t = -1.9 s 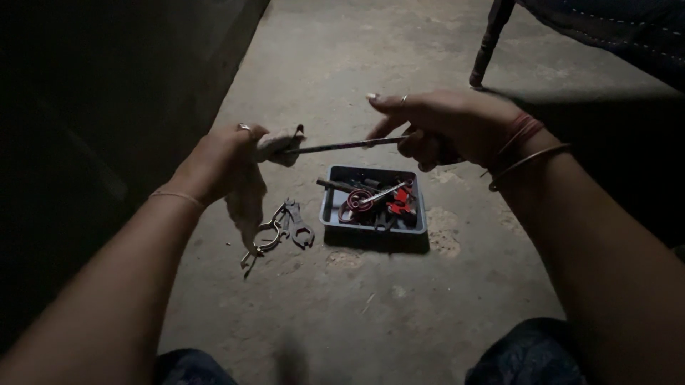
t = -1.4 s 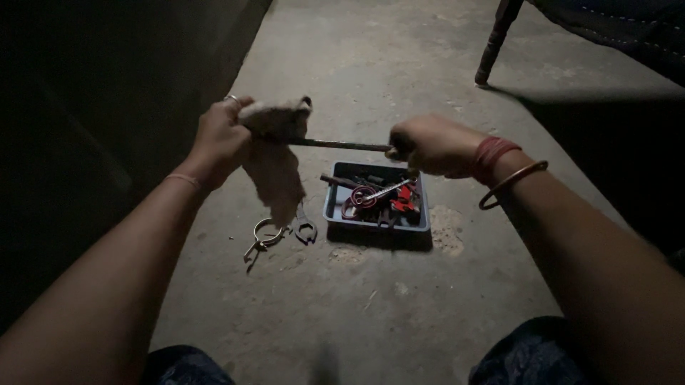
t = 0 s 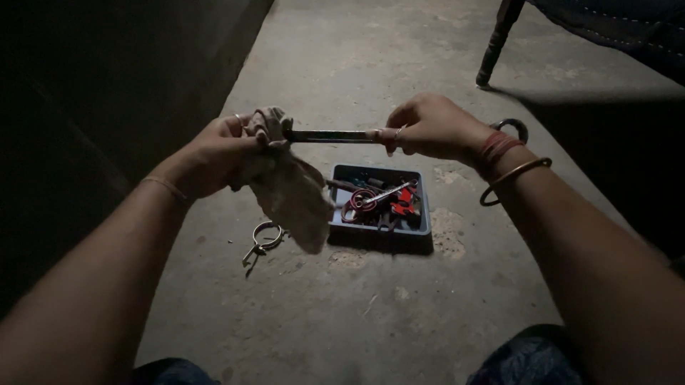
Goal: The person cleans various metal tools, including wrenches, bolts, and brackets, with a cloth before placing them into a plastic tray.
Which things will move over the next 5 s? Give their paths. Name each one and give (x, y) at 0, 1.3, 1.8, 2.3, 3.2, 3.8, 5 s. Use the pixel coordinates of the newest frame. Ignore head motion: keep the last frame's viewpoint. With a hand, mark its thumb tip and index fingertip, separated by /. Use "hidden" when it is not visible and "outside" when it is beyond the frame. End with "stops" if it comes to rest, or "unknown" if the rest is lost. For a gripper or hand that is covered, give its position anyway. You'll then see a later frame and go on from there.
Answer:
beige cleaning cloth: (285, 182) (352, 140) (283, 147) (346, 169) (333, 169) (369, 200) (328, 204)
long double ring wrench: (377, 136) (363, 134) (363, 137) (359, 135) (362, 145) (360, 135) (359, 152)
left hand: (273, 141)/(277, 135) (345, 162)/(361, 118) (272, 112)/(264, 92) (338, 123)/(329, 103) (334, 147)/(339, 126) (360, 130)/(358, 131) (346, 147)/(345, 133)
right hand: (376, 136)/(388, 143) (373, 83)/(371, 130) (358, 86)/(357, 133) (374, 76)/(374, 126) (362, 79)/(368, 141) (366, 73)/(370, 136) (345, 87)/(348, 147)

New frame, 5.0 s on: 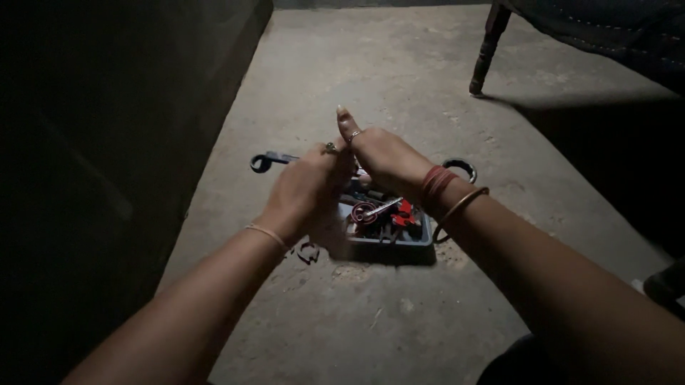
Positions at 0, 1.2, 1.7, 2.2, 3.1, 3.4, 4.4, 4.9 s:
beige cleaning cloth: (330, 219) (329, 187) (340, 214) (329, 220) (337, 180) (322, 175) (313, 201) (286, 210)
long double ring wrench: (359, 169) (349, 157) (338, 158) (335, 163) (337, 139) (335, 146) (382, 152) (389, 161)
left hand: (346, 163)/(345, 150) (313, 131)/(312, 132) (333, 162)/(328, 155) (337, 179)/(329, 170) (326, 107)/(338, 119) (307, 110)/(313, 126) (296, 138)/(278, 119) (301, 179)/(300, 159)
right hand: (343, 108)/(348, 165) (336, 105)/(361, 156) (319, 131)/(346, 141) (338, 98)/(341, 128) (358, 128)/(335, 171) (341, 139)/(340, 167) (352, 156)/(377, 160) (356, 171)/(377, 162)

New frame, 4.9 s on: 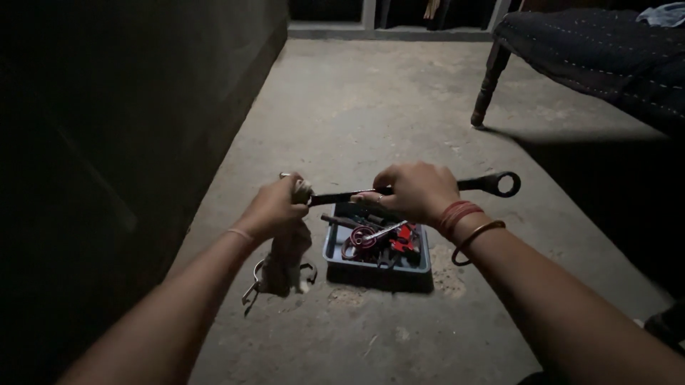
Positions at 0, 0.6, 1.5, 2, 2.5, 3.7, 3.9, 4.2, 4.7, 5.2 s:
beige cleaning cloth: (289, 237) (320, 213) (271, 242) (288, 242) (307, 211) (278, 221) (293, 203) (355, 216) (341, 226) (271, 261)
long double ring wrench: (391, 191) (384, 178) (379, 182) (377, 190) (367, 181) (402, 196) (405, 199) (397, 211) (382, 215) (368, 215)
left hand: (305, 207)/(304, 188) (292, 163)/(291, 158) (290, 154)/(283, 157) (280, 176)/(283, 173) (271, 144)/(270, 145) (282, 178)/(270, 173) (296, 180)/(281, 176) (348, 192)/(334, 178) (344, 203)/(336, 199) (272, 256)/(273, 242)
right hand: (359, 202)/(379, 193) (352, 180)/(363, 179) (352, 182)/(359, 180) (348, 191)/(356, 187) (340, 179)/(345, 177) (372, 187)/(382, 187) (395, 201)/(398, 193) (395, 217)/(385, 211) (390, 226)/(380, 213) (334, 244)/(331, 230)

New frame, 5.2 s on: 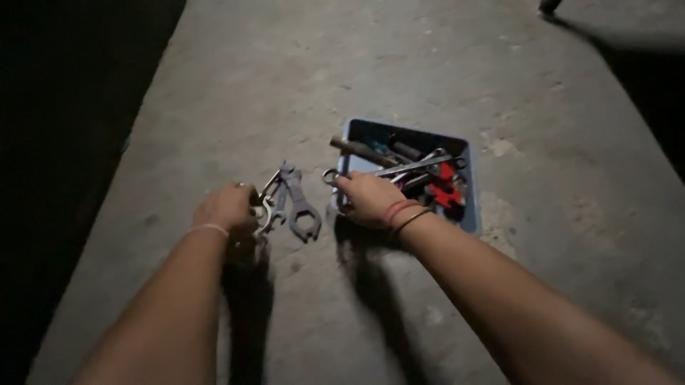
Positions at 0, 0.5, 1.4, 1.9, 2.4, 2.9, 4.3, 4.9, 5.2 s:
beige cleaning cloth: (253, 230) (260, 233) (242, 200) (294, 195) (368, 165) (545, 178) (398, 202) (482, 137) (387, 114)
long double ring wrench: (396, 170) outside stops
brass ring clamp bracket with hooks: (260, 214) (260, 214) (270, 195) (434, 199) (633, 281) (578, 178) (526, 280) (589, 223) (586, 202)
left hand: (254, 224)/(255, 201) (257, 245)/(248, 235) (239, 203)/(238, 183) (304, 172)/(305, 151) (387, 78)/(341, 100) (598, 186)/(553, 122) (371, 98)/(340, 94) (528, 178)/(475, 99) (492, 143)/(400, 75)
right hand: (344, 209)/(340, 187) (305, 230)/(295, 210) (314, 220)/(283, 179) (468, 210)/(429, 188) outside/(601, 221) (668, 57)/(521, 102) outside/(489, 90) (577, 115)/(609, 151) (590, 118)/(650, 155)

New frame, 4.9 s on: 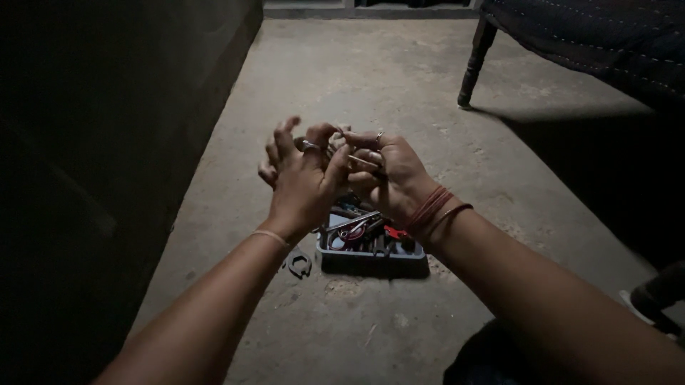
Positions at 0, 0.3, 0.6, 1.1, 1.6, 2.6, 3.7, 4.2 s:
beige cleaning cloth: (334, 144) (306, 142) (309, 105) (374, 132) (355, 134) (323, 164) (340, 157) (311, 177)
brass ring clamp bracket with hooks: (353, 158) (345, 150) (350, 148) (349, 148) (339, 150) (334, 169) (340, 157) (326, 157)
left hand: (346, 153)/(334, 135) (341, 147)/(310, 130) (333, 152)/(330, 121) (350, 148)/(352, 137) (332, 153)/(308, 108) (333, 189)/(332, 168) (342, 171)/(334, 125) (309, 159)/(297, 169)
right hand: (353, 134)/(356, 140) (353, 133)/(365, 140) (353, 138)/(336, 146) (355, 128)/(320, 165) (345, 136)/(327, 164) (336, 163)/(331, 185) (332, 144)/(324, 167) (328, 140)/(319, 139)

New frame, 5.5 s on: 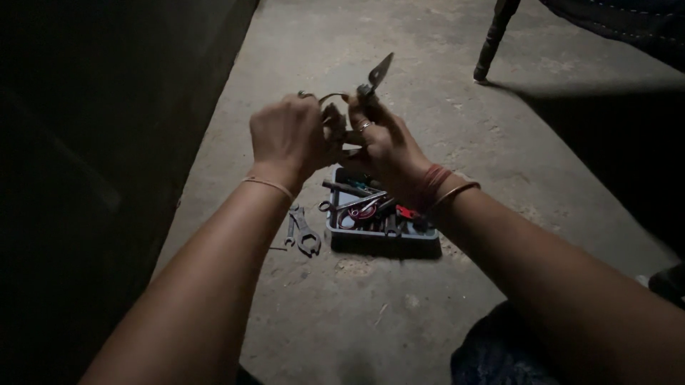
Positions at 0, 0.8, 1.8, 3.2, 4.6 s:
beige cleaning cloth: (332, 126) (332, 108) (368, 148) (363, 130) (351, 156)
brass ring clamp bracket with hooks: (345, 118) (363, 121) (372, 127) (368, 116) (358, 133)
left hand: (337, 132)/(310, 125) (356, 140)/(357, 123) (377, 173)/(389, 125) (369, 151)/(382, 122) (366, 153)/(364, 154)
right hand: (352, 104)/(335, 112) (358, 100)/(347, 108) (370, 96)/(360, 121) (398, 65)/(355, 88) (366, 91)/(350, 114)

